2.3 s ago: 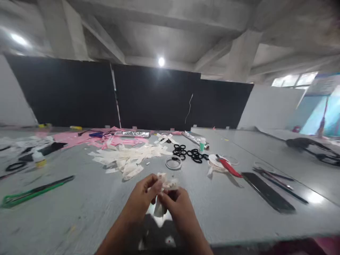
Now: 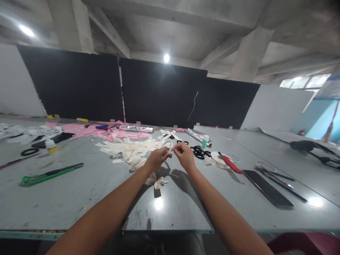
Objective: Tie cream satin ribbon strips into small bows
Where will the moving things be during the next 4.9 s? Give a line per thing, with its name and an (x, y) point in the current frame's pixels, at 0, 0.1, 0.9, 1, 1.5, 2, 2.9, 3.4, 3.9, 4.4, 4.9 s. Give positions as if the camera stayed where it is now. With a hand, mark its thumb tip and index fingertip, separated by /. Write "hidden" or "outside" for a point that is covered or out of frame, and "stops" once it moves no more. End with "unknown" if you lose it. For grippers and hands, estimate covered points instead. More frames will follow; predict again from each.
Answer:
cream satin ribbon bow: (157, 183) (157, 183) (157, 183) (157, 183) (158, 182) (168, 154) (169, 147) (169, 152) (168, 156) (163, 165) (164, 160)
coil of thin white wire: (167, 149) (166, 148) (166, 152) (168, 163) stops
left hand: (172, 153)/(171, 153) (171, 152)/(171, 153) (170, 153)/(170, 157) (171, 159)/(171, 159) (154, 184)/(155, 178) (168, 153)/(167, 155) (158, 142)/(162, 145) (170, 154)/(168, 154) (167, 155)/(166, 156) (165, 159)/(165, 162) (167, 161)/(165, 162)
right hand: (174, 148)/(174, 149) (174, 149)/(174, 149) (183, 143)/(181, 146) (181, 147)/(180, 145) (169, 160)/(166, 151) (171, 152)/(174, 141) (178, 147)/(183, 139) (170, 153)/(170, 145) (175, 148)/(172, 147) (167, 162)/(167, 159) (171, 154)/(169, 153)

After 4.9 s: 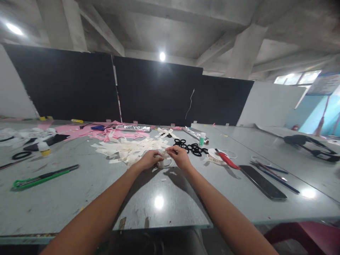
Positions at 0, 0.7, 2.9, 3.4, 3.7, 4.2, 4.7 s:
cream satin ribbon bow: (161, 159) (163, 159) (163, 156) (166, 156) (159, 149) (161, 151) (164, 149)
left hand: (164, 159)/(162, 160) (166, 160)/(166, 160) (163, 153)/(161, 157) (164, 153)/(162, 157) (160, 144)/(161, 148) (164, 146)/(164, 149) (167, 146)/(165, 149)

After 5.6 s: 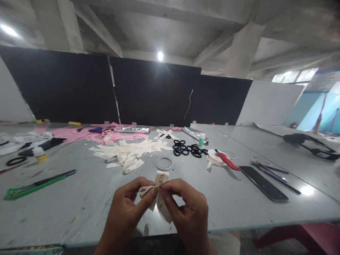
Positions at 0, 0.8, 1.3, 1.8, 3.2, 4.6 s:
left hand: (157, 188)/(155, 190) (157, 190)/(154, 192) (156, 189)/(153, 194) (155, 190)/(152, 196) (149, 193)/(149, 190) (147, 197)/(150, 192)
right hand: (165, 192)/(161, 191) (162, 197)/(155, 195) (159, 196)/(153, 195) (161, 199)/(154, 198) (157, 194)/(154, 195) (158, 197)/(151, 196)

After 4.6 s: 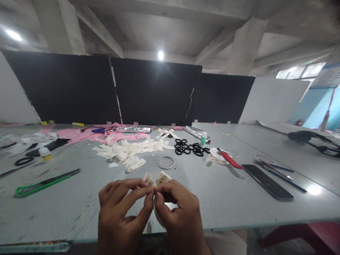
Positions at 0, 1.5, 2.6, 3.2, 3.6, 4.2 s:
cream satin ribbon bow: (156, 185) (163, 188) (161, 187) (158, 180) (158, 183) (157, 187)
left hand: (149, 194)/(152, 189) (138, 175)/(143, 178) (157, 180)/(157, 191) (154, 175)/(152, 185) (155, 177)/(155, 186) (154, 182)/(151, 193)
right hand: (160, 195)/(153, 193) (167, 189)/(166, 190) (162, 188)/(160, 193) (163, 190)/(162, 189) (165, 192)/(163, 191) (172, 202)/(164, 200)

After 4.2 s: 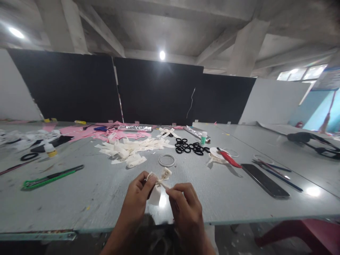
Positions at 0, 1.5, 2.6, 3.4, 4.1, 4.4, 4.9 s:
cream satin ribbon bow: (159, 181) (162, 184) (162, 188) (162, 189) (165, 194) (164, 194) (163, 191)
black elastic hair tie: hidden (177, 177) (171, 171) (171, 171) (170, 171) (176, 179) (170, 189)
left hand: (156, 177)/(153, 187) (160, 202)/(165, 195) (158, 201)/(161, 199) (156, 204)/(160, 192) (157, 202)/(162, 193) (159, 196)/(160, 196) (161, 195)/(159, 191)
right hand: (173, 196)/(166, 194) (174, 177)/(173, 176) (167, 188)/(169, 189) (169, 188)/(171, 194) (174, 179)/(170, 172) (178, 184)/(176, 183) (174, 200)/(171, 199)

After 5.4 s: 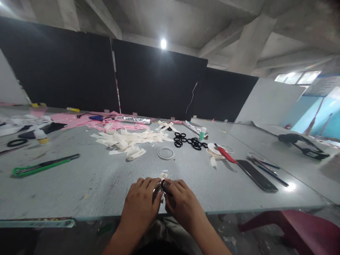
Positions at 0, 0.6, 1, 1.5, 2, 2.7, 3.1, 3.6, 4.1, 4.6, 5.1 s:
cream satin ribbon bow: (164, 181) (164, 182) (157, 181) (155, 196) (152, 227) (150, 213) (150, 187) (155, 136) (158, 145) (161, 145) (157, 146)
black elastic hair tie: (164, 185) (163, 187) (166, 179) (166, 192) (163, 212) (153, 196) (155, 180) (148, 135) (158, 151) (162, 153) (159, 155)
left hand: (160, 191)/(162, 181) (159, 189)/(163, 185) (151, 178)/(154, 161) (155, 194)/(154, 195) (157, 218)/(150, 226) (146, 199)/(154, 199) (150, 182)/(152, 180) (149, 128)/(147, 134) (159, 143)/(157, 148) (162, 150)/(158, 148) (161, 150)/(157, 145)
right hand: (170, 194)/(162, 187) (168, 195)/(163, 190) (173, 188)/(171, 188) (173, 205)/(169, 195) (172, 226)/(161, 218) (167, 205)/(153, 198) (164, 190)/(157, 179) (168, 136)/(166, 135) (158, 145)/(159, 146) (161, 146)/(163, 147) (157, 149)/(159, 151)

